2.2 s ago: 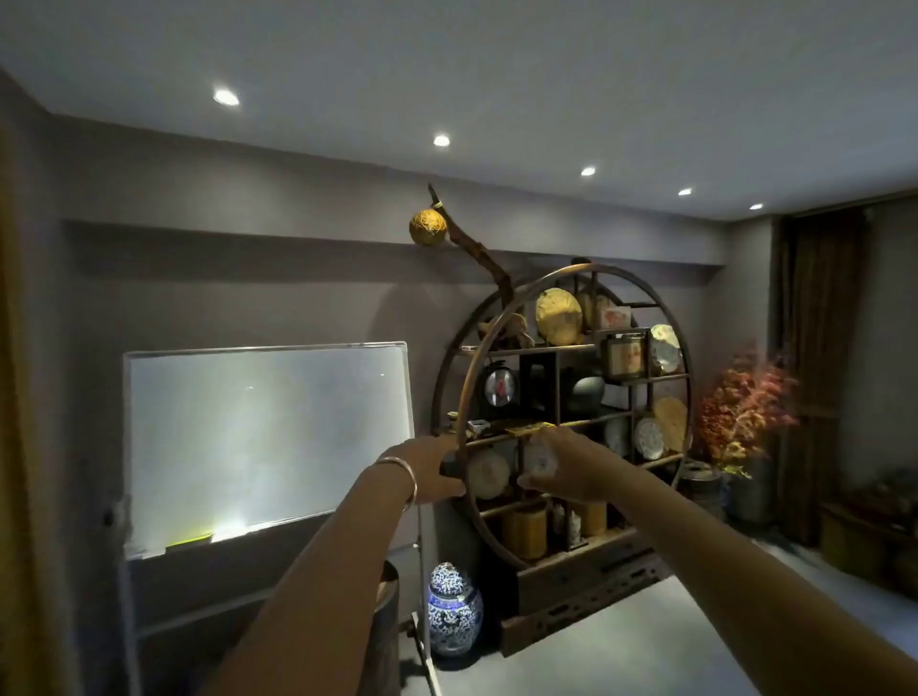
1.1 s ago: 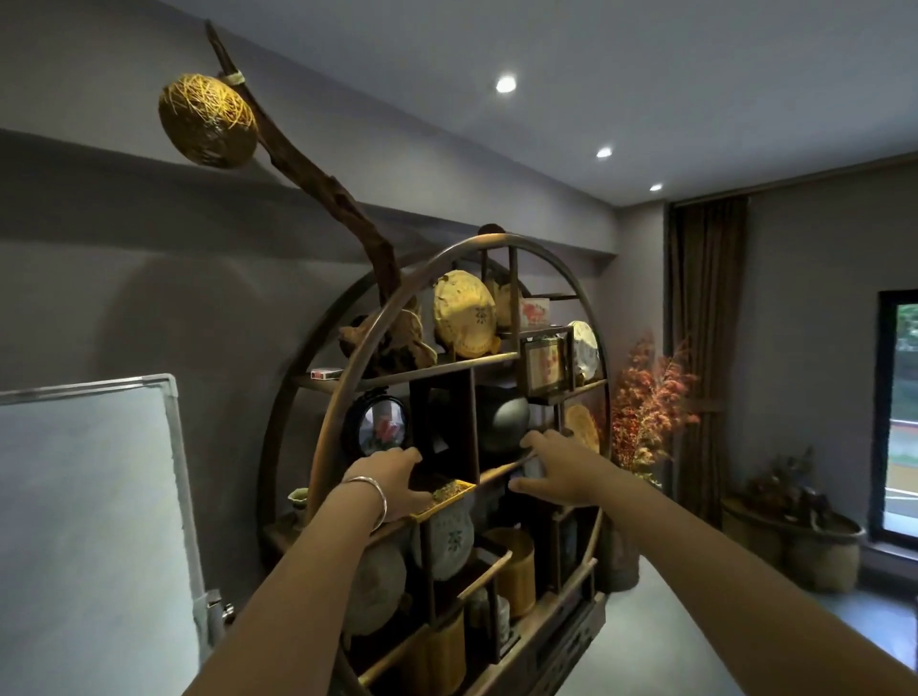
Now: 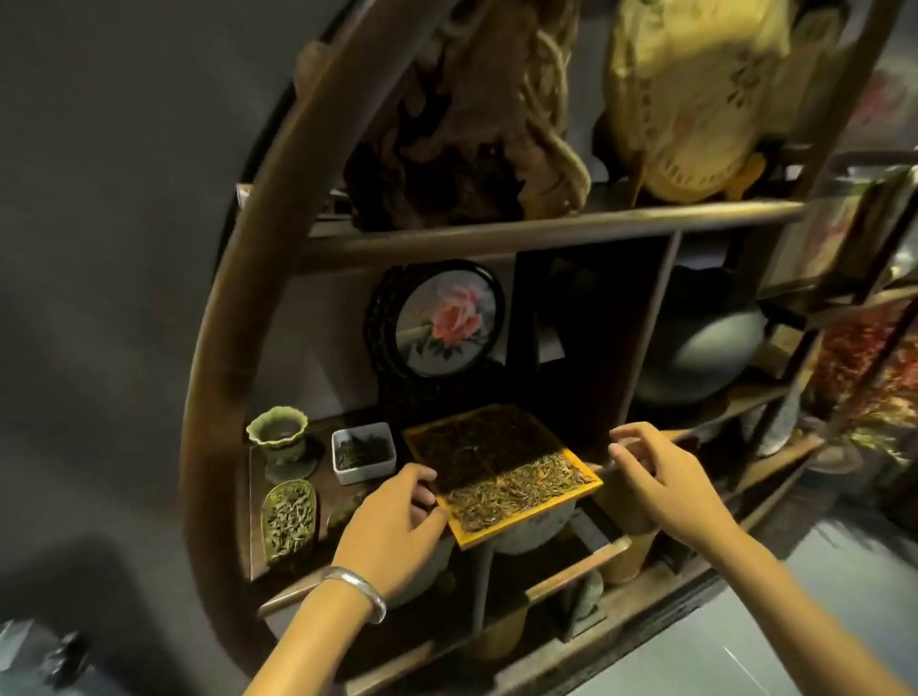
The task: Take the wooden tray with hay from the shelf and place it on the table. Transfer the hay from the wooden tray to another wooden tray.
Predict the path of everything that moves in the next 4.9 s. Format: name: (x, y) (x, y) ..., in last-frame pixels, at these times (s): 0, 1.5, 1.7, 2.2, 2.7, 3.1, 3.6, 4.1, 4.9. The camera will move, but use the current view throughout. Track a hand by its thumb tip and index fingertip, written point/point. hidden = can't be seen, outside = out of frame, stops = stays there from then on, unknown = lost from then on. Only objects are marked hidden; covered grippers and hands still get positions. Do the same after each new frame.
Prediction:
square wooden tray: (499, 471) (504, 465) (499, 469) (432, 568) outside hidden hidden hidden hidden
pile of dried hay: (499, 472) (509, 463) (505, 466) (442, 567) hidden hidden hidden hidden hidden
left hand: (444, 511)/(441, 479) (449, 510)/(455, 517) (445, 519)/(459, 529) outside unknown
right hand: (609, 449)/(606, 441) (574, 462)/(562, 481) (568, 465)/(563, 488) (517, 505)/(509, 534) outside unknown

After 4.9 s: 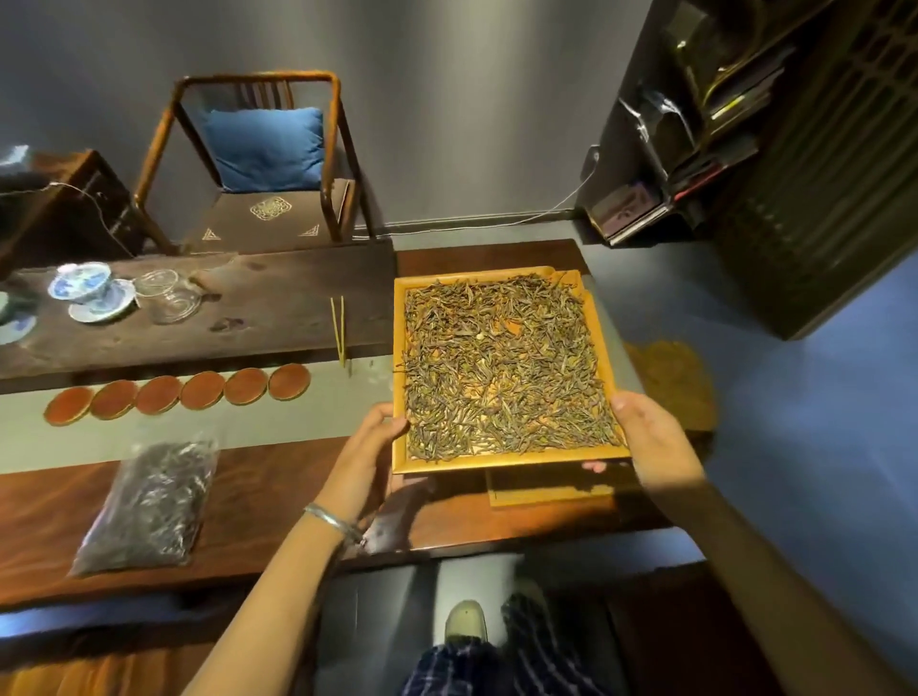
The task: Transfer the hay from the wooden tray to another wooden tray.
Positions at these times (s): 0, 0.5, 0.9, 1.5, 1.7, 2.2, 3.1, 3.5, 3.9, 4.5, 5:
square wooden tray: (503, 369) (522, 382) (518, 402) (519, 422) (509, 426) (505, 430) (511, 440) (512, 436) (517, 433) (514, 440) (508, 436)
pile of dried hay: (503, 369) (522, 382) (511, 390) (508, 421) (508, 432) (505, 438) (525, 465) (528, 462) (530, 467) (538, 466) (561, 407)
left hand: (413, 421)/(417, 420) (460, 447)/(465, 402) (465, 461)/(471, 413) (454, 474)/(470, 428) (442, 476)/(455, 433) (443, 479)/(450, 438) (452, 490)/(457, 449) (452, 487)/(458, 446) (457, 483)/(465, 445) (454, 489)/(454, 447) (452, 485)/(455, 442)
right hand: (610, 394)/(585, 406) (617, 392)/(600, 394) (535, 407)/(526, 358) (527, 408)/(512, 379) (539, 405)/(521, 381) (551, 386)/(546, 377) (534, 413)/(523, 392) (545, 395)/(528, 380) (470, 400)/(456, 369) (539, 412)/(532, 395) (525, 474)/(509, 447)

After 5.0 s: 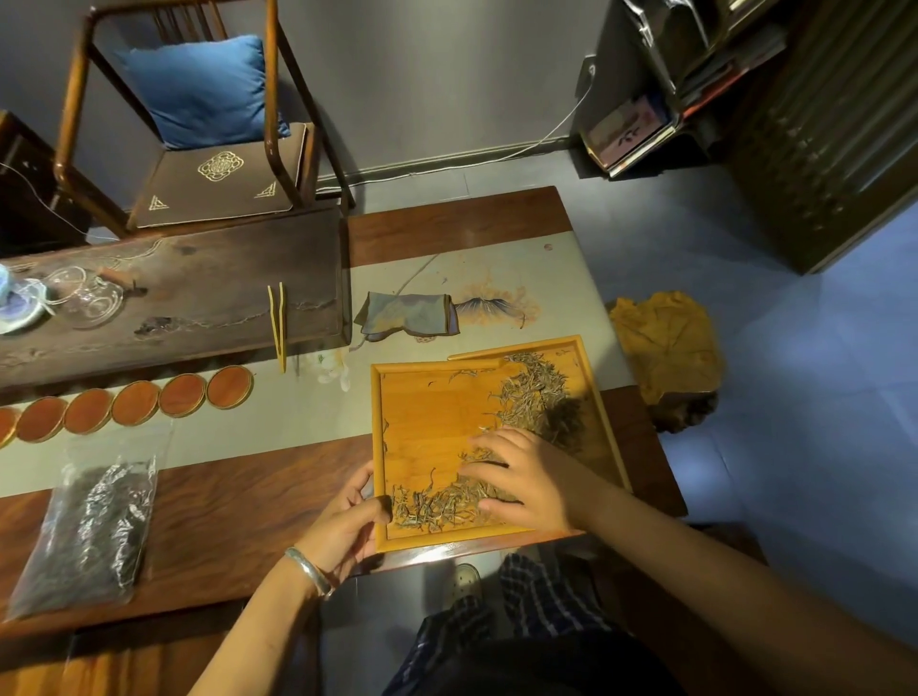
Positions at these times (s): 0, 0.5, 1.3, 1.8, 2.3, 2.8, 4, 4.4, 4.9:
square wooden tray: (465, 452) (475, 459) (473, 456) (473, 457) (469, 462) (468, 460) (461, 469) (452, 466) (443, 447)
pile of dried hay: (525, 416) (536, 474) (539, 451) (542, 439) (539, 430) (548, 393) (535, 369) (536, 402) (536, 402)
left hand: (397, 519)/(405, 461) (399, 525)/(408, 466) (397, 522)/(414, 472) (401, 524)/(410, 467) (399, 527)/(406, 469) (395, 526)/(406, 470) (383, 538)/(393, 480) (378, 540)/(386, 480) (375, 522)/(380, 465)
right hand: (482, 500)/(465, 466) (526, 425)/(508, 402) (544, 486)/(518, 439) (540, 424)/(521, 391) (531, 435)/(519, 408) (524, 423)/(509, 391) (529, 413)/(525, 384) (569, 390)/(554, 374) (484, 316)/(480, 302)

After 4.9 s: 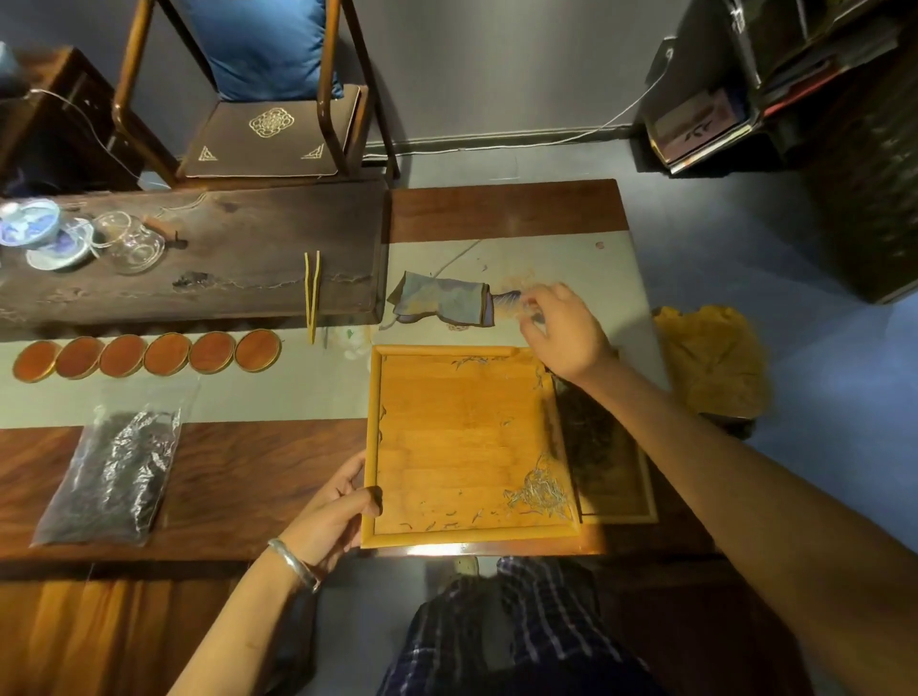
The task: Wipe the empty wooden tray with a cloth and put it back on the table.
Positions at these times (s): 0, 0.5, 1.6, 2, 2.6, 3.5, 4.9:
square wooden tray: (465, 445) (478, 453) (477, 455) (481, 462) (473, 445) (483, 440) (500, 460)
gray-blue cloth: (442, 300) (427, 296) (456, 435) (454, 411) (432, 397) (420, 401) (438, 377)
left hand: (387, 513)/(398, 453) (391, 518)/(412, 464) (391, 522)/(409, 455) (399, 526)/(415, 461) (403, 508)/(414, 446) (417, 506)/(427, 447) (425, 517)/(441, 455)
right hand: (526, 314)/(524, 298) (447, 312)/(441, 283) (436, 450)/(479, 410) (443, 434)/(443, 415) (425, 415)/(414, 393) (431, 419)/(418, 386) (446, 385)/(433, 361)

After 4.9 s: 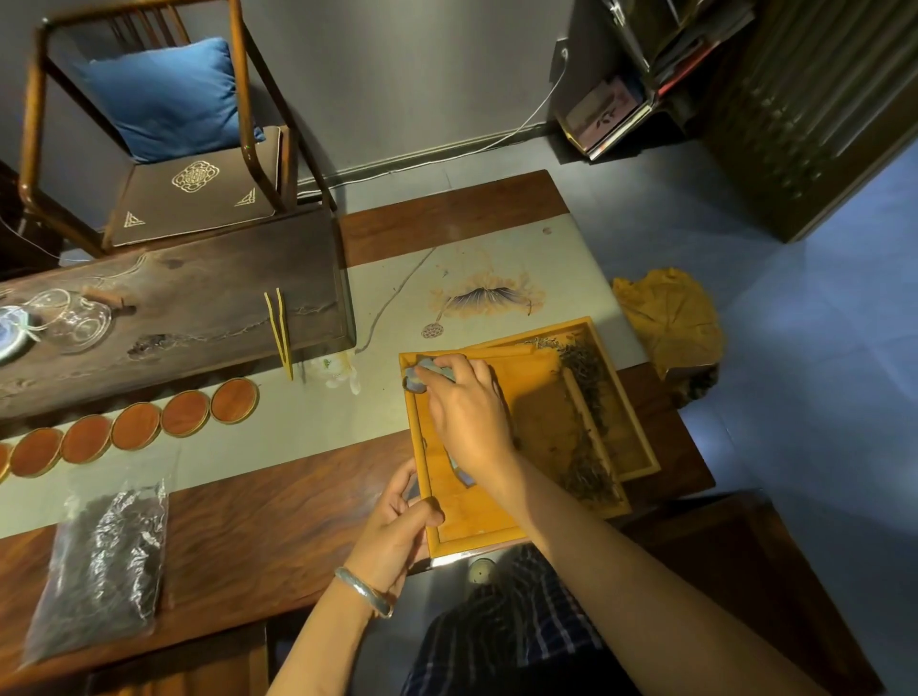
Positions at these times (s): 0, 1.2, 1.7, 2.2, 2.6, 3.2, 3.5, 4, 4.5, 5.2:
square wooden tray: (505, 445) (482, 426) (468, 430) (479, 421) (463, 426) (472, 430) (479, 446) (467, 437) (478, 457) (464, 441)
gray-blue cloth: (427, 380) (461, 408) (509, 382) (446, 452) (525, 435) (563, 451) (555, 410) (574, 484) (559, 430) (560, 482)
left hand: (447, 517)/(447, 455) (430, 497)/(438, 441) (419, 500)/(425, 446) (431, 490)/(428, 431) (423, 491)/(417, 440) (407, 487)/(422, 441) (399, 495)/(422, 450) (401, 490)/(414, 447) (405, 504)/(418, 455) (374, 493)/(401, 457)
right hand: (437, 386)/(419, 366) (447, 379)/(437, 363) (504, 361)/(490, 351) (440, 455)/(422, 442) (529, 437)/(513, 421) (562, 450)/(550, 442) (558, 407)/(544, 400) (569, 483)/(558, 472) (557, 425)/(559, 430) (556, 477)/(548, 472)

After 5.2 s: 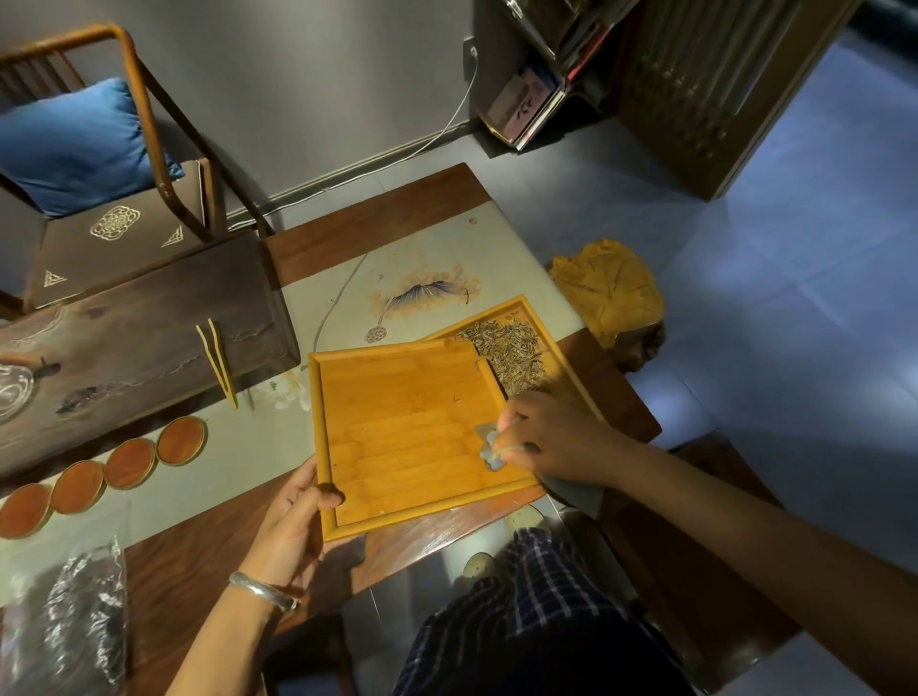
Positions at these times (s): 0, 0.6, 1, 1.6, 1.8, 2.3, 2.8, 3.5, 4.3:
square wooden tray: (415, 433) (416, 462) (408, 439) (422, 450) (416, 440) (412, 432) (396, 431) (396, 425) (400, 435)
gray-blue cloth: (509, 453) (483, 387) (492, 412) (486, 377) (471, 400) (409, 473) (427, 454) (445, 463) (505, 439)
left hand: (330, 502)/(354, 461) (329, 524)/(348, 467) (328, 496)/(345, 456) (337, 511)/(356, 458) (344, 501)/(356, 456) (346, 497)/(357, 446) (333, 492)/(345, 446) (328, 490)/(342, 447) (319, 495)/(337, 448)
right hand: (504, 449)/(497, 447) (482, 383)/(479, 379) (485, 412)/(479, 414) (488, 369)/(488, 370) (458, 382)/(458, 381) (375, 438)/(365, 431) (404, 431)/(397, 426) (415, 451)/(409, 437) (490, 433)/(490, 433)

